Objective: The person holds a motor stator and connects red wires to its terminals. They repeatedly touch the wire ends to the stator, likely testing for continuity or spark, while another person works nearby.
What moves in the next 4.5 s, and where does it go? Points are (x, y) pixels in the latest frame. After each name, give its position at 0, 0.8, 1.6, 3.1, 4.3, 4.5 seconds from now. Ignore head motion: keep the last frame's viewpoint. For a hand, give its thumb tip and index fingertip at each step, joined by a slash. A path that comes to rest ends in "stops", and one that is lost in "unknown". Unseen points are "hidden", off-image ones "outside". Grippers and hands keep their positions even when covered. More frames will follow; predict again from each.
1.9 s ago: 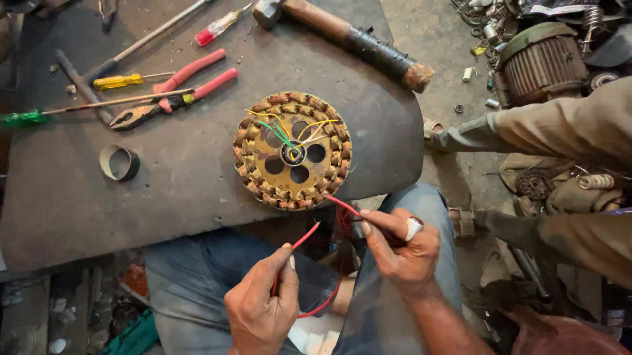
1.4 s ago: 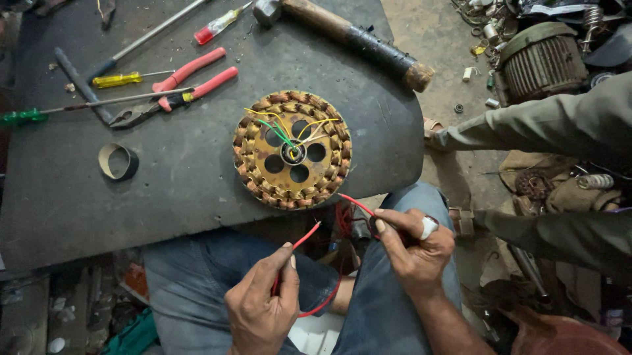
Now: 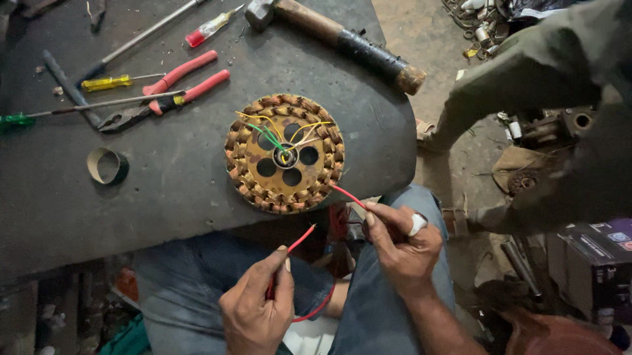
red test wire: (291, 248) (293, 248) (308, 209) (309, 209) (307, 209) (303, 210)
red test wire: (361, 205) (373, 206) (371, 205) (377, 204) (374, 206) (368, 213)
left hand: (287, 263)/(281, 249) (287, 263)/(282, 250) (304, 223)/(298, 209) (304, 229)/(301, 211) (302, 225)/(299, 210) (296, 227)/(294, 211)

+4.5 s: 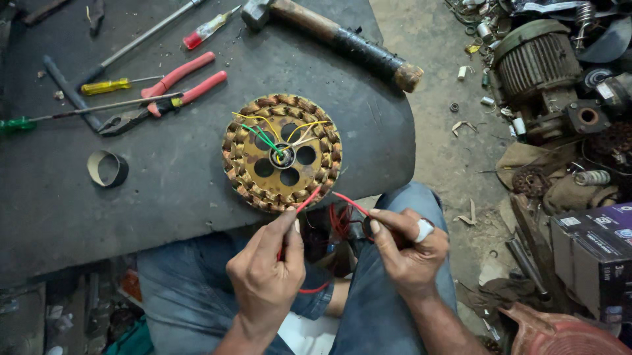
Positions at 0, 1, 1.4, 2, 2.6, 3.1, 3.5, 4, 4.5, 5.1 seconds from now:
red test wire: (299, 209) (303, 221) (303, 219) (303, 219) (303, 219) (303, 219) (304, 219) (301, 223) (279, 239) (285, 241)
left hand: (293, 226)/(290, 210) (297, 234)/(295, 220) (298, 234)/(296, 220) (297, 233)/(294, 220) (299, 234)/(295, 220) (299, 234)/(294, 219) (299, 234)/(296, 220) (296, 239)/(292, 224) (273, 254)/(267, 240) (279, 253)/(275, 241)

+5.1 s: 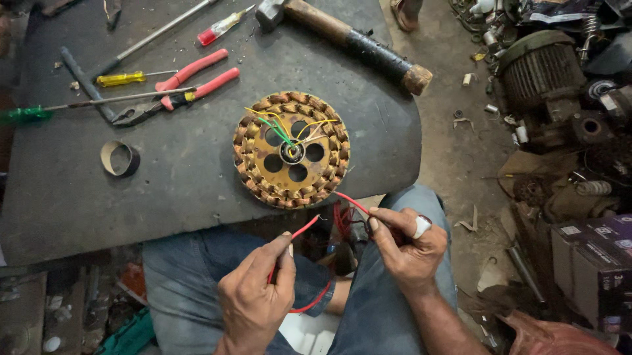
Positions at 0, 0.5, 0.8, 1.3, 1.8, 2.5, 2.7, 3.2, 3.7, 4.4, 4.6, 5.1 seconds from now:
red test wire: (294, 235) (296, 236) (296, 237) (298, 238) (298, 239) (295, 238) (294, 239) (293, 241) (298, 222) (315, 200) stops
red test wire: (366, 210) (375, 204) (375, 204) (375, 203) (378, 203) (374, 203) (374, 203) (375, 202) (376, 201) (371, 194) stops
left hand: (288, 247)/(285, 234) (289, 248)/(286, 235) (290, 249)/(286, 235) (291, 250)/(287, 236) (292, 251)/(288, 238) (287, 250)/(284, 239) (287, 253)/(282, 239) (285, 257)/(281, 241) (292, 239)/(288, 225) (309, 213)/(307, 202) stops
right hand: (375, 219)/(374, 212) (382, 216)/(383, 209) (384, 214)/(384, 205) (384, 213)/(384, 205) (385, 212)/(385, 203) (382, 213)/(384, 205) (382, 213)/(383, 205) (384, 213)/(384, 204) (383, 212)/(383, 203) (377, 204)/(379, 194) stops

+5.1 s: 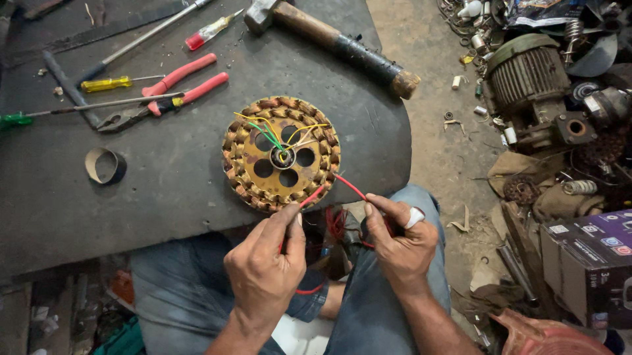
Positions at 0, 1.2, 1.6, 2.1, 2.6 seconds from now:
red test wire: (303, 204) (320, 201) (295, 224) (274, 238) (283, 224)
left hand: (297, 217)/(294, 203) (314, 215)/(311, 203) (289, 239)/(285, 222) (267, 251)/(263, 237) (275, 239)/(272, 224)

